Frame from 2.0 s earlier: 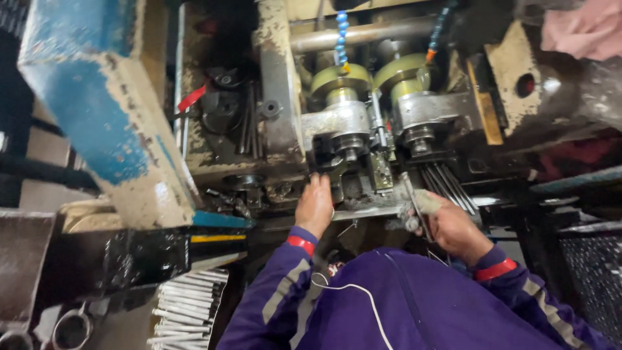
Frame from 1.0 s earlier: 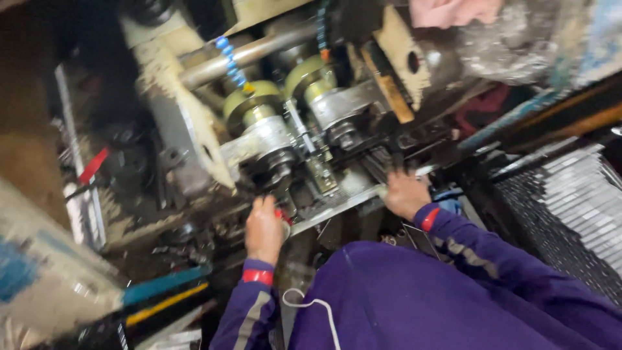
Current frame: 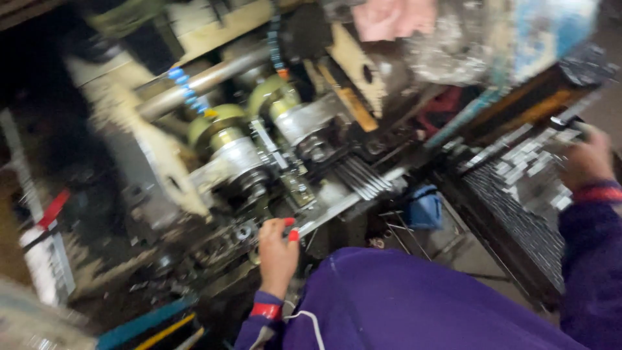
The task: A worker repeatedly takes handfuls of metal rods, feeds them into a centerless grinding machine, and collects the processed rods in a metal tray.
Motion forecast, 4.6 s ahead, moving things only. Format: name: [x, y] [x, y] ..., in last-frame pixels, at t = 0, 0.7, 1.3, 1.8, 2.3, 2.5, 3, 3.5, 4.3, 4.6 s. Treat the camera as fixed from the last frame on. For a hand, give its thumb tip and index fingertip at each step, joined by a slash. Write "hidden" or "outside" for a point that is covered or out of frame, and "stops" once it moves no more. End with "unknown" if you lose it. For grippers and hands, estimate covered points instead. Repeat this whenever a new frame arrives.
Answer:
small steel ring gauge: [243, 233] [243, 233] [243, 233] [266, 219] [293, 201] [265, 204] [246, 225] [239, 224] stops
steel rod: [269, 146] [268, 142] [275, 198] [318, 206] [313, 205] [332, 201] hidden hidden hidden hidden
steel rod: hidden [326, 198] [256, 135] [269, 142] [269, 142] [269, 142] [269, 142] [269, 142] [273, 173] [263, 193]
steel rod: hidden hidden hidden hidden hidden hidden hidden hidden [290, 167] [254, 125]
left hand: [291, 234]/[293, 224] [286, 170]/[278, 172] [283, 217]/[286, 221] [260, 228]/[254, 218] [290, 205]/[297, 199] [269, 209]/[269, 198] [259, 221]/[247, 213] [282, 226]/[281, 217] [278, 192]/[282, 189] [267, 203]/[272, 206]
right hand: [546, 156]/[551, 137] [330, 226]/[327, 197] [268, 160]/[263, 152] [317, 214]/[315, 205] [322, 217]/[321, 214] [335, 206]/[338, 196] [460, 166]/[456, 161] unknown

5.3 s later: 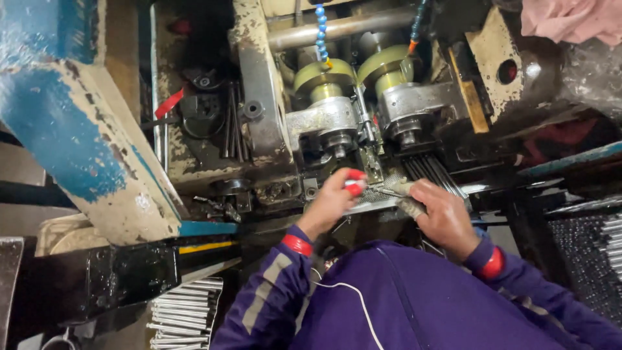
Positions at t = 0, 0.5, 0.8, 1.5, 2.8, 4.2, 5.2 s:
small steel ring gauge: [354, 184] [371, 180] hidden hidden [302, 173] [353, 161] [306, 171]
steel rod: [364, 115] [364, 115] [364, 115] [364, 115] [347, 148] [384, 178] hidden
left hand: [358, 187]/[359, 180] [372, 179]/[381, 175] [328, 181]/[328, 173] [360, 187]/[362, 178] [351, 165]/[354, 171] [355, 165]/[365, 156] [357, 187]/[360, 177]
right hand: [398, 202]/[398, 190] [413, 205]/[401, 191] [442, 184]/[446, 178] outside [364, 133]/[367, 113] [399, 186]/[401, 173] outside

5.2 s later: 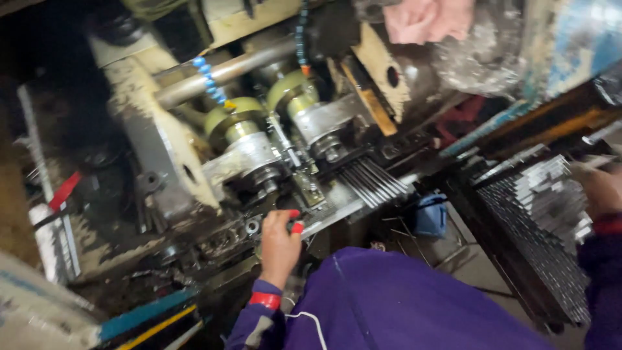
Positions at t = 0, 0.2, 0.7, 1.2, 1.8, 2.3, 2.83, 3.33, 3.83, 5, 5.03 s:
small steel ring gauge: [253, 227] [253, 227] [253, 227] [253, 227] [269, 210] [286, 193] [267, 198] [251, 203] [237, 207] stops
steel rod: [284, 142] [284, 142] [267, 128] [269, 175] [316, 192] [310, 197] hidden hidden hidden hidden hidden
steel rod: hidden hidden [321, 192] [265, 120] [275, 128] [275, 128] [275, 128] [275, 128] [275, 128] [281, 167] [285, 168]
steel rod: hidden hidden hidden hidden hidden hidden hidden hidden hidden [253, 117] [269, 117]
left hand: [296, 226]/[297, 215] [302, 226]/[296, 214] [290, 156]/[278, 156] [275, 192]/[279, 198] [255, 212]/[252, 199] [291, 193]/[298, 188] [258, 209]/[253, 200] [271, 204]/[269, 196] [283, 208]/[281, 200] [292, 192]/[293, 191] [296, 194]/[295, 188]
right hand: [562, 170]/[565, 159] [518, 188]/[529, 195] [328, 215]/[324, 196] [276, 154]/[273, 135] [316, 197]/[314, 192] [323, 207]/[317, 200] [363, 185]/[369, 174] [521, 158]/[542, 143] [488, 193]/[494, 190] [274, 138]/[268, 123] [278, 142]/[269, 123]

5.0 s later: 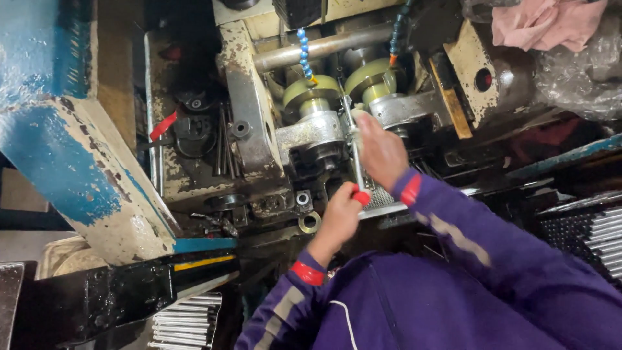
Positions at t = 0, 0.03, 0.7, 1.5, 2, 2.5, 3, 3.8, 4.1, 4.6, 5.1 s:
small steel ring gauge: [303, 198] [303, 198] [376, 191] [326, 191] [302, 191] [302, 191] [302, 191] [302, 191] [326, 194] [361, 189] [317, 187]
steel rod: [358, 170] [363, 172] [397, 202] hidden hidden hidden hidden hidden hidden hidden hidden
steel rod: [348, 114] [364, 117] [364, 117] [364, 117] [364, 117] [364, 117] [350, 114] [375, 172] [389, 201] [387, 198] hidden
steel rod: hidden hidden hidden hidden hidden hidden [394, 197] [352, 123] stops
left hand: [367, 199]/[368, 198] [373, 202]/[372, 196] [380, 191]/[388, 188] [335, 196]/[334, 180] [349, 205]/[348, 193] [354, 218]/[352, 208] [367, 146]/[354, 143] [343, 200]/[346, 191] [331, 199]/[329, 189] [361, 192]/[368, 181] [330, 191]/[324, 175]
right hand: [363, 140]/[361, 124] [368, 145]/[365, 124] [400, 211]/[405, 204] [460, 196]/[463, 190] outside unknown

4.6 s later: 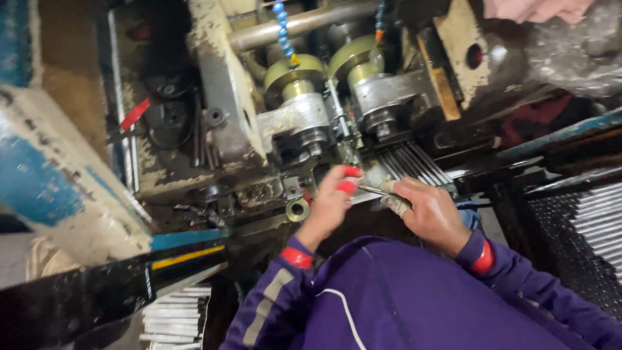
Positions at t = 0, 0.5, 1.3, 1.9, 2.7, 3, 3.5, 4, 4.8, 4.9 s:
small steel ring gauge: [350, 180] [304, 177] [293, 182] [293, 182] [333, 170] [350, 165] [320, 173] [293, 180] stops
steel rod: [338, 110] [338, 110] [338, 110] [341, 106] [386, 164] [371, 174] [411, 153] hidden hidden hidden
steel rod: hidden hidden hidden [377, 166] [341, 100] stops
left hand: [349, 183]/[356, 171] [317, 183]/[310, 166] [340, 194]/[342, 184] [355, 136]/[343, 132] [305, 183]/[299, 172] [351, 167]/[357, 165] [314, 171]/[313, 164] [310, 175]/[306, 163] [333, 183]/[335, 175] [336, 161]/[335, 153]
right hand: [391, 200]/[390, 189] [470, 177]/[470, 174] [584, 215]/[599, 225] [380, 197]/[392, 161] [379, 158]/[373, 157] [376, 187]/[381, 176] [419, 170]/[420, 157] [553, 172]/[559, 166] [518, 214]/[527, 213] [462, 202]/[457, 189]

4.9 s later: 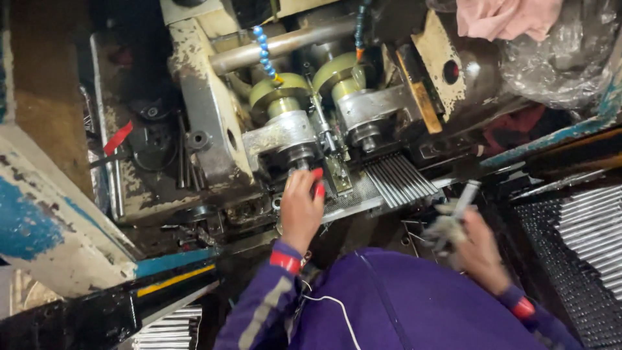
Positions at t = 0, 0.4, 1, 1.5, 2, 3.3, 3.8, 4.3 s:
small steel ring gauge: [277, 202] [277, 202] [277, 202] [307, 195] [342, 187] [276, 192] stops
steel rod: [324, 124] [318, 121] [310, 172] [357, 187] [358, 195] hidden hidden hidden
steel rod: [461, 207] [368, 194] [313, 109] [324, 117] [324, 117] [324, 117] [324, 117] [309, 109]
left hand: [320, 185]/[320, 176] [336, 147]/[320, 141] [318, 186]/[320, 192] [292, 200]/[288, 191] [343, 186]/[349, 182] [331, 196]/[332, 185] [325, 196]/[326, 187] [326, 139]/[317, 137]
right hand: [450, 221]/[445, 207] [369, 213]/[369, 195] [321, 141]/[320, 129] [355, 190]/[352, 187] [362, 205]/[363, 195] outside [556, 233]/[560, 209] [353, 199]/[356, 183]

